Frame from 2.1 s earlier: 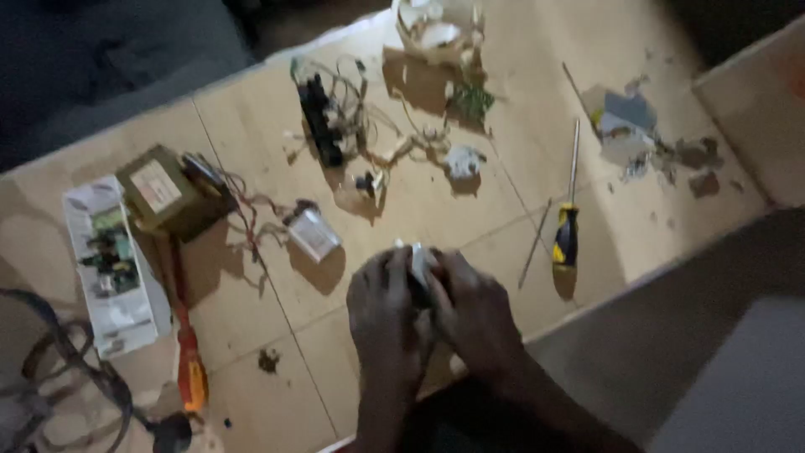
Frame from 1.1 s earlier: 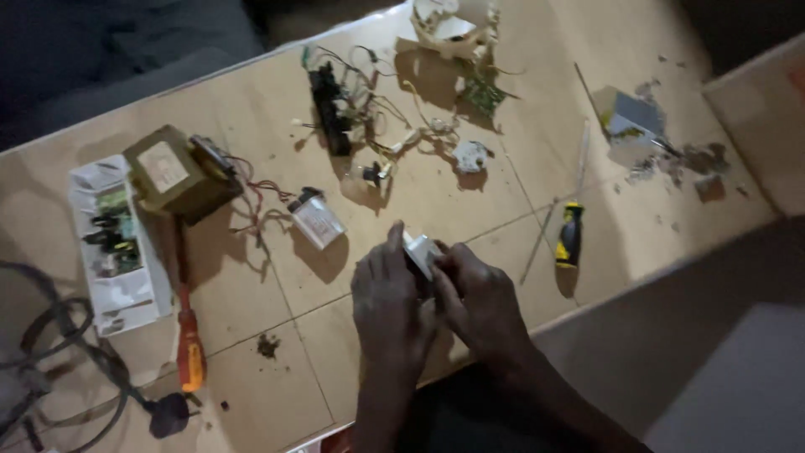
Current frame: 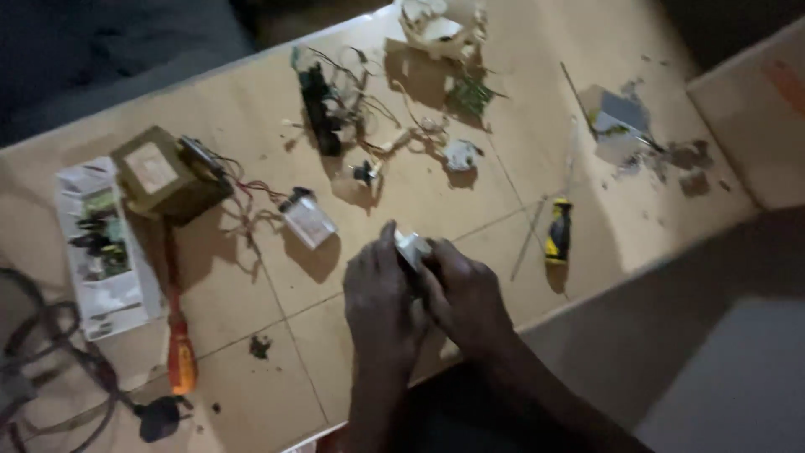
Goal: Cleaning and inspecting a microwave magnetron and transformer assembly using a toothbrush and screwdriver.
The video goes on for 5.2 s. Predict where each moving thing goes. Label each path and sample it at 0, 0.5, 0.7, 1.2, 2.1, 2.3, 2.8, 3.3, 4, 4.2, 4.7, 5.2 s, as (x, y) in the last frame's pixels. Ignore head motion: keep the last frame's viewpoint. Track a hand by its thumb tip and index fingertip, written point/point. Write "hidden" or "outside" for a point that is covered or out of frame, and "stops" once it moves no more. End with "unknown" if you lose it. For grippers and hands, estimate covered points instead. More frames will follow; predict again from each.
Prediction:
green and white toothbrush: hidden (457, 284) (465, 281) (457, 276) (451, 277) (450, 278) (449, 276) (448, 274) (448, 274) (454, 277) (468, 285) (477, 281)
left hand: (417, 283)/(391, 225) (422, 299)/(392, 232) (425, 293)/(390, 238) (433, 295)/(399, 233) (415, 293)/(398, 238) (432, 292)/(394, 240) (406, 291)/(397, 244) (423, 295)/(390, 238) (422, 298)/(392, 238) (425, 286)/(380, 227) (439, 299)/(409, 267) (334, 304)/(342, 294)
right hand: (421, 269)/(427, 261) (448, 281)/(461, 281) (451, 275)/(458, 274) (444, 270)/(451, 263) (424, 257)/(433, 254) (434, 277)/(441, 272) (412, 253)/(424, 250) (430, 280)/(435, 260) (433, 281)/(437, 255) (416, 253)/(424, 248) (483, 289)/(482, 284) (500, 318)/(492, 313)

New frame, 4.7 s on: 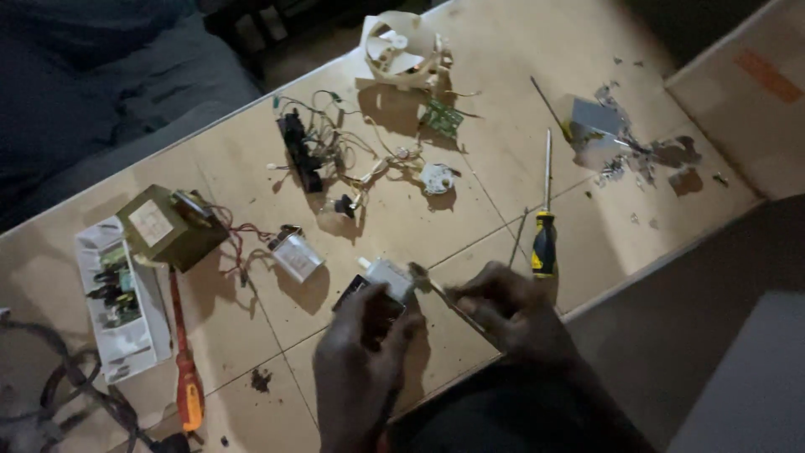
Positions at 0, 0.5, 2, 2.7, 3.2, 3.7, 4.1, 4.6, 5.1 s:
silver microwave magnetron: (377, 294) (393, 295) (404, 284) (405, 297) (394, 292) stops
small dark scraper blade: hidden (477, 321) (439, 271) (432, 285) (424, 276) (426, 290) (424, 288) (417, 289) (423, 281)
left hand: (414, 318)/(385, 288) (318, 329)/(327, 318) (436, 295)/(390, 254) (439, 297)/(389, 260) (419, 311)/(372, 267) stops
right hand: (464, 304)/(464, 298) (486, 332)/(480, 327) (447, 287)/(449, 278) (441, 283)/(443, 274) (430, 285)/(434, 280) stops

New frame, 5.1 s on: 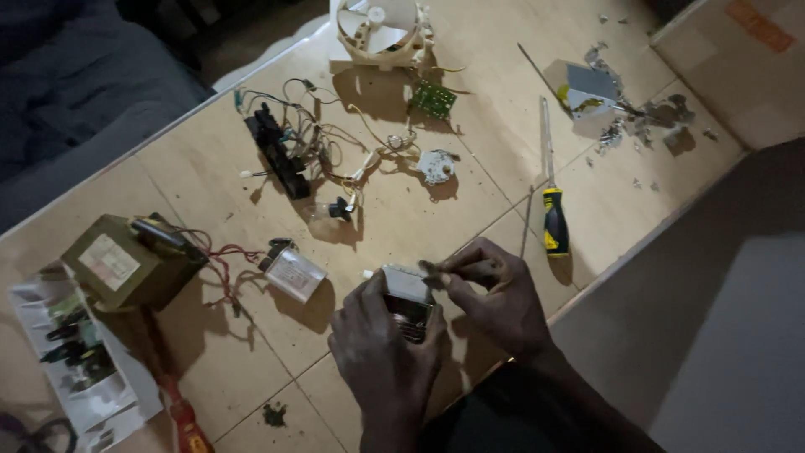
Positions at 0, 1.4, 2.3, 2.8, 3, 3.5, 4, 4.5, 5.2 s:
small dark scraper blade: (434, 281) (424, 285) (422, 284) (427, 275) (427, 274) (426, 282) (416, 276) (420, 269) (412, 268)
right hand: (444, 286)/(444, 274) (437, 278)/(443, 269) (436, 280)/(441, 271) (434, 279)/(439, 268) (432, 277)/(434, 269) (434, 278)/(437, 269) (427, 277)/(432, 263) (423, 277)/(425, 265) (416, 274)/(418, 263)

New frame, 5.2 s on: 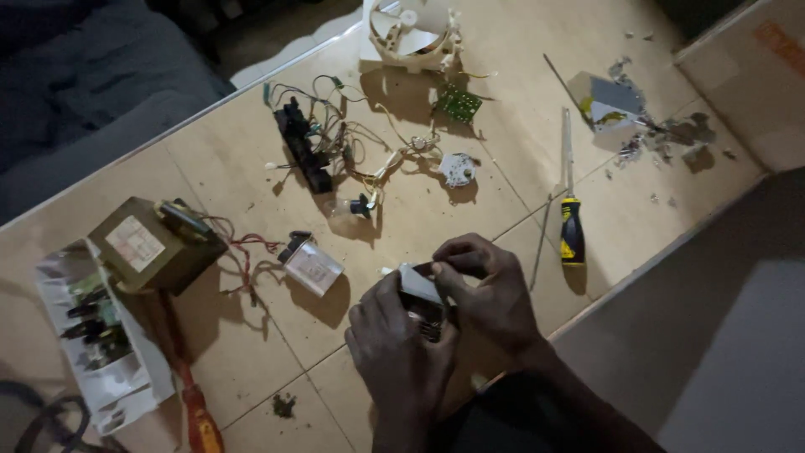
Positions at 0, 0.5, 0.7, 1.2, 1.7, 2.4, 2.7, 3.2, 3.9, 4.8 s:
silver microwave magnetron: (420, 299) (420, 300) (420, 300) (416, 300) (407, 300) (414, 297) (417, 297) (389, 339) (356, 348) (382, 353)
small dark scraper blade: (426, 269) (430, 270) (427, 270) (418, 270) (413, 282) (436, 284) (433, 293) (465, 282) (454, 323) (436, 332)
left hand: (444, 315)/(392, 274) (446, 318)/(392, 274) (443, 320)/(390, 276) (447, 323)/(384, 272) (440, 314)/(387, 273) (444, 312)/(383, 274) (445, 308)/(382, 277) (424, 368)/(355, 320) (360, 373)/(321, 340) (420, 371)/(346, 342)
right hand: (430, 275)/(432, 264) (433, 271)/(436, 262) (432, 273)/(434, 262) (425, 267)/(427, 258) (431, 277)/(431, 268) (448, 282)/(445, 274) (443, 294)/(442, 281) (482, 284)/(481, 272) (471, 323)/(476, 315) (452, 331)/(453, 320)

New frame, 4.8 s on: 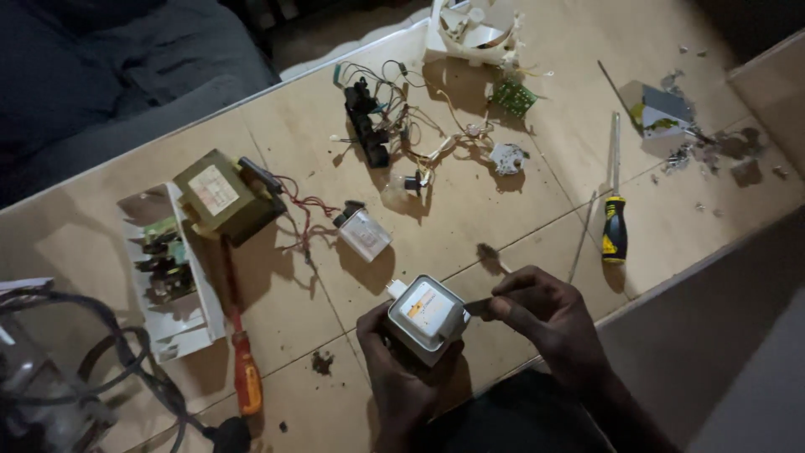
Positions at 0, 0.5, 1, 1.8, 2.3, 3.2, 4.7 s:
small dark scraper blade: (479, 307) (474, 315) (469, 315) (444, 311) (442, 308) (465, 283) (440, 308)
left hand: (459, 343)/(392, 306) (463, 347)/(393, 298) (467, 357)/(403, 306) (456, 357)/(398, 308) (420, 338)/(390, 304) (464, 358)/(397, 312) (459, 348)/(392, 307)
right hand: (497, 307)/(496, 299) (493, 312)/(492, 305) (488, 309)/(489, 302) (457, 312)/(460, 300) (454, 313)/(460, 306) (476, 284)/(481, 279) (455, 306)/(459, 299)

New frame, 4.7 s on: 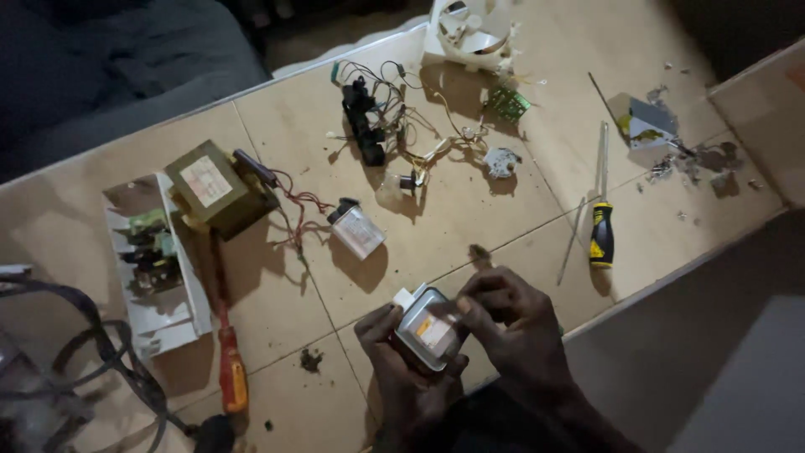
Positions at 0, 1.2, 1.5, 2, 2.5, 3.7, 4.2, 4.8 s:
silver microwave magnetron: (428, 331) (437, 317) (435, 321) (428, 315) (429, 317) (429, 313) (426, 316) (434, 316)
small dark scraper blade: (444, 308) (442, 307) (444, 306) (436, 306) (442, 316) (450, 329) (445, 330) (446, 307)
left hand: (461, 349)/(395, 307) (429, 321)/(429, 298) (404, 303)/(422, 293) (409, 304)/(415, 291) (462, 340)/(392, 298) (461, 332)/(399, 285) (421, 310)/(403, 282) (455, 356)/(422, 284)
right hand: (460, 306)/(463, 300) (463, 304)/(470, 294) (457, 303)/(463, 293) (458, 302)/(464, 288) (463, 305)/(468, 297) (470, 306)/(477, 291) (462, 306)/(467, 293) (461, 296)/(464, 285)

